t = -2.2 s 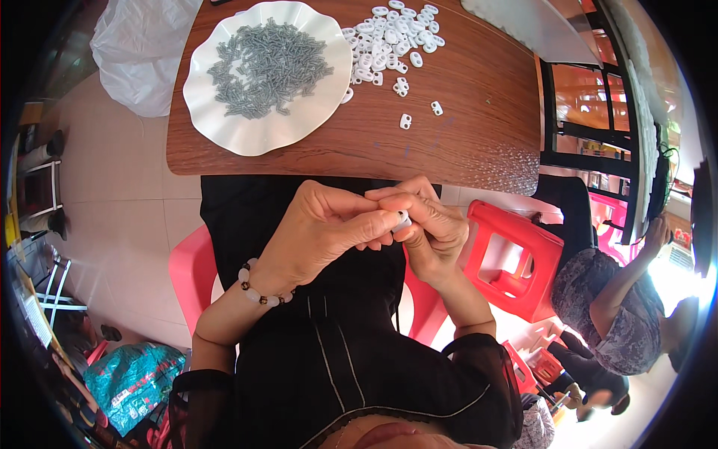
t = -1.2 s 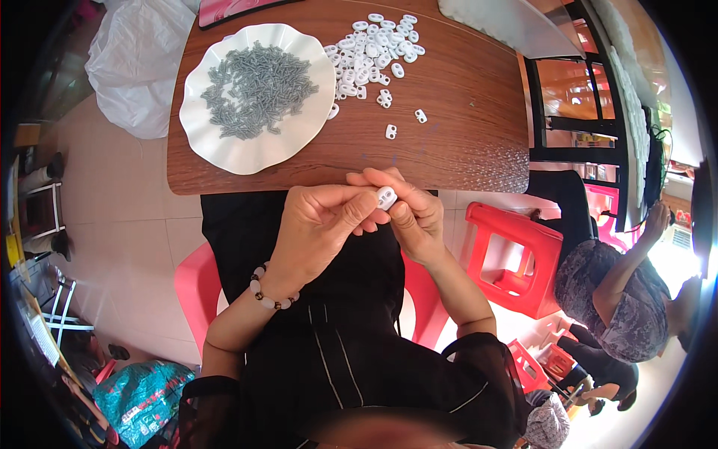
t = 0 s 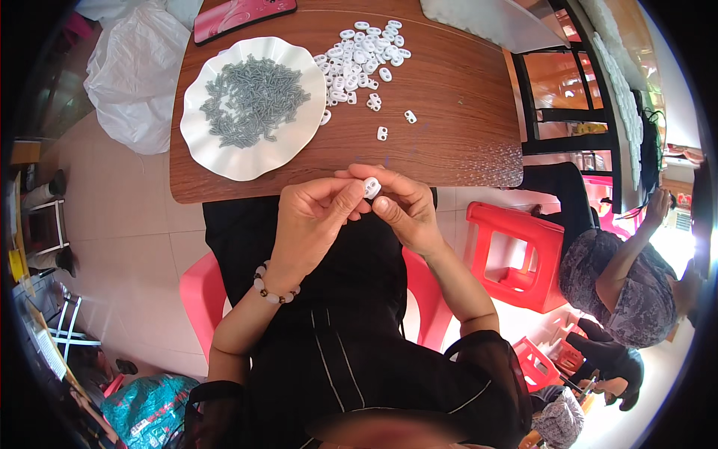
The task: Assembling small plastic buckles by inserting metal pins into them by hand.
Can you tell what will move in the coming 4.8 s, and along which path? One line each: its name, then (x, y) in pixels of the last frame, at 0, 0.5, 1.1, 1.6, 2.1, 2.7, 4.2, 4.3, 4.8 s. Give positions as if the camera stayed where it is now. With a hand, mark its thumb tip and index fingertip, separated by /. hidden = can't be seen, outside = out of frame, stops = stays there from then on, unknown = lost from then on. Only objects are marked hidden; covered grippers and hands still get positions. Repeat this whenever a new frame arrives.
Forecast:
white oval plastic buckle: (371, 187) (385, 166) hidden hidden hidden hidden hidden hidden hidden
white oval buckle shell: hidden hidden hidden hidden (397, 71) (357, 160) (374, 125) stops
small white two-hole buckle insert: hidden hidden hidden hidden hidden (379, 162) (358, 170) (356, 171) (365, 176)
left hand: (362, 189)/(369, 186) (360, 172)/(370, 176) (350, 160)/(359, 174) (349, 162)/(357, 176) (349, 160)/(357, 160) (357, 159)/(357, 150) (348, 174)/(349, 176) (348, 176)/(348, 176) (361, 179)/(359, 180)
right hand: (380, 200)/(355, 168) (384, 173)/(371, 155) outside (406, 62)/(405, 47) (404, 74)/(400, 65) (384, 156)/(379, 146) (363, 184)/(365, 168) (361, 184)/(363, 169) (373, 184)/(366, 169)

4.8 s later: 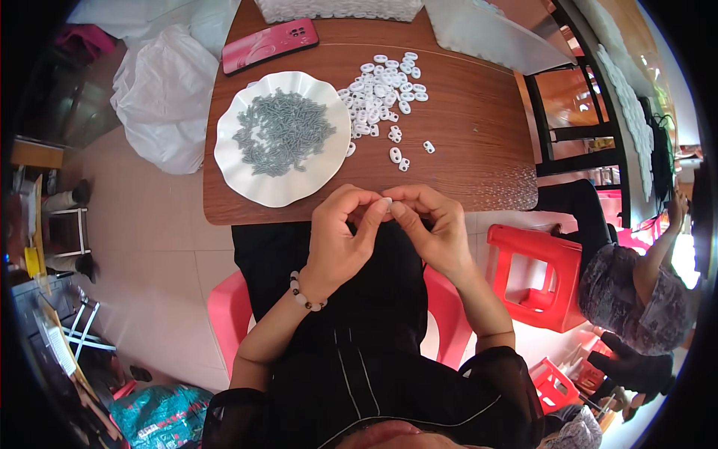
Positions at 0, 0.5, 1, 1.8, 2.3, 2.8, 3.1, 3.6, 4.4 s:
small white two-hole buckle insert: (387, 202) (400, 202) (406, 203) (393, 196) (401, 201) stops
small metal spring pin: hidden hidden hidden (373, 188) (394, 199) (392, 200) hidden hidden (388, 205)
left hand: (384, 204)/(382, 206) (376, 200)/(378, 193) (286, 144)/(279, 138) (361, 187)/(367, 187) (384, 196)/(390, 198) (382, 201)/(388, 197) (384, 202)/(390, 198) (384, 204)/(390, 201) (371, 196)/(388, 203)
right hand: (395, 209)/(388, 195) (404, 203)/(406, 202) (410, 202)/(413, 204) (402, 192)/(398, 195) (410, 199)/(407, 202) stops

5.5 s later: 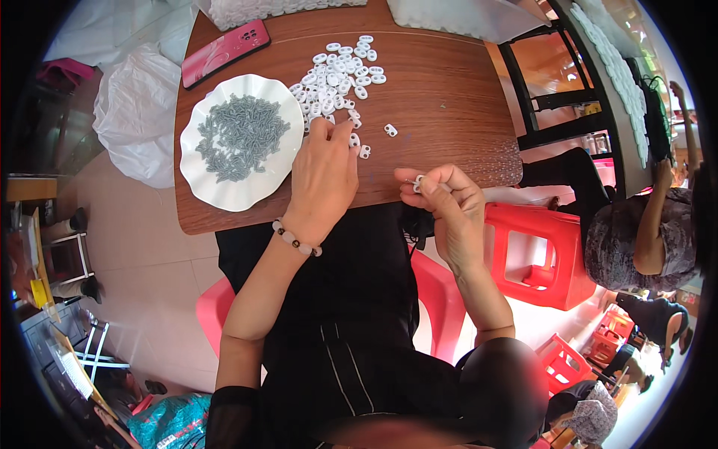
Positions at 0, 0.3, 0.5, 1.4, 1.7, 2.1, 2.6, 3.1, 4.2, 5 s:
white oval buckle shell: (355, 140) (352, 139) (360, 159) (371, 190) (360, 179) (352, 178) (353, 187) (329, 183) (349, 193) (349, 193)
small white two-hole buckle insert: (418, 184) (415, 180) (409, 176) (384, 182) (420, 153) (418, 156) (376, 193) (489, 160) (372, 198) hidden
small metal spring pin: (408, 182) (405, 178) (399, 175) (375, 180) (411, 148) (409, 152) (367, 192) (480, 155) (362, 197) hidden
left hand: (355, 149)/(351, 129) (351, 145)/(347, 133) (350, 152)/(359, 164) (359, 180)/(374, 180) (348, 177)/(359, 163) (342, 178)/(354, 164) (340, 187)/(357, 176) (314, 181)/(331, 172) (337, 194)/(351, 182) (337, 194)/(350, 183)
right hand: (430, 178)/(423, 185) (426, 174)/(420, 183) (419, 171)/(414, 178) (395, 179)/(390, 181) (432, 149)/(421, 157) (431, 150)/(420, 158) (388, 186)/(384, 192) (505, 155)/(490, 164) (381, 196)/(379, 199) unknown

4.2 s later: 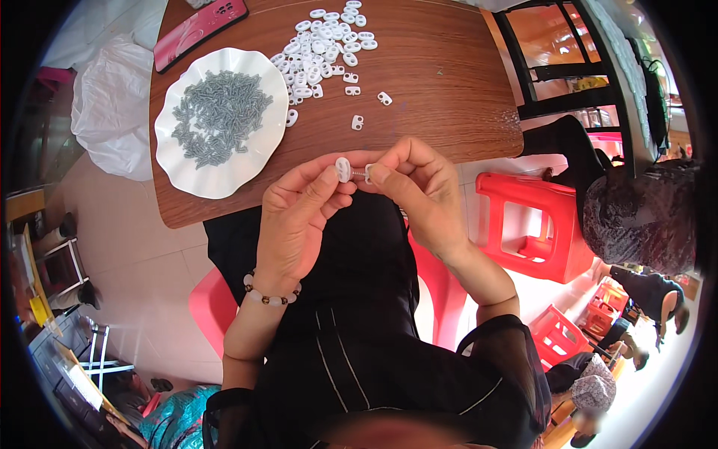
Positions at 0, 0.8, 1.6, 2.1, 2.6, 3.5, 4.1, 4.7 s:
white oval buckle shell: (343, 169) (343, 170) (343, 172) (348, 176) (357, 194) (365, 201) (371, 212) (373, 215)
small white two-hole buckle insert: (369, 174) hidden (363, 176) (358, 177) (370, 199) (372, 207) (376, 218) hidden
left hand: (329, 171)/(344, 157) (330, 172)/(344, 158) (332, 176)/(343, 161) (337, 181)/(346, 164) (340, 195)/(354, 183) (346, 201)/(363, 195) (359, 212)/(371, 216) (362, 219)/(374, 222)

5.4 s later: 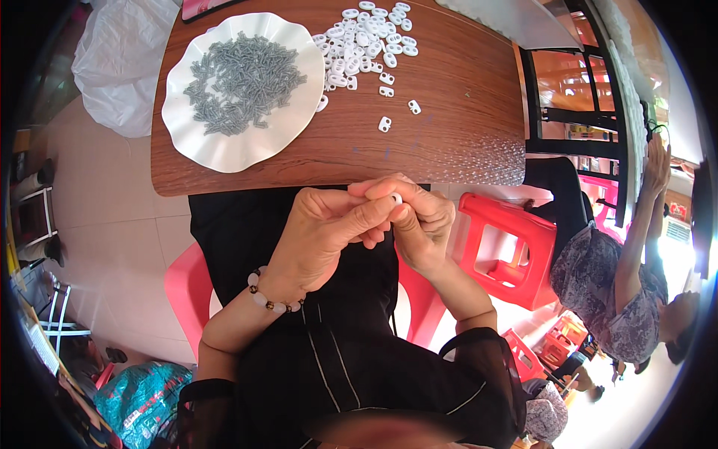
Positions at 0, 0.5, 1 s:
white oval buckle shell: (396, 199) (392, 177) (388, 178)
left hand: (382, 204)/(392, 212) (373, 179)/(392, 179) (369, 177)/(387, 175)
right hand: (401, 207)/(367, 193) (427, 176)/(368, 145) (413, 179)/(363, 151)

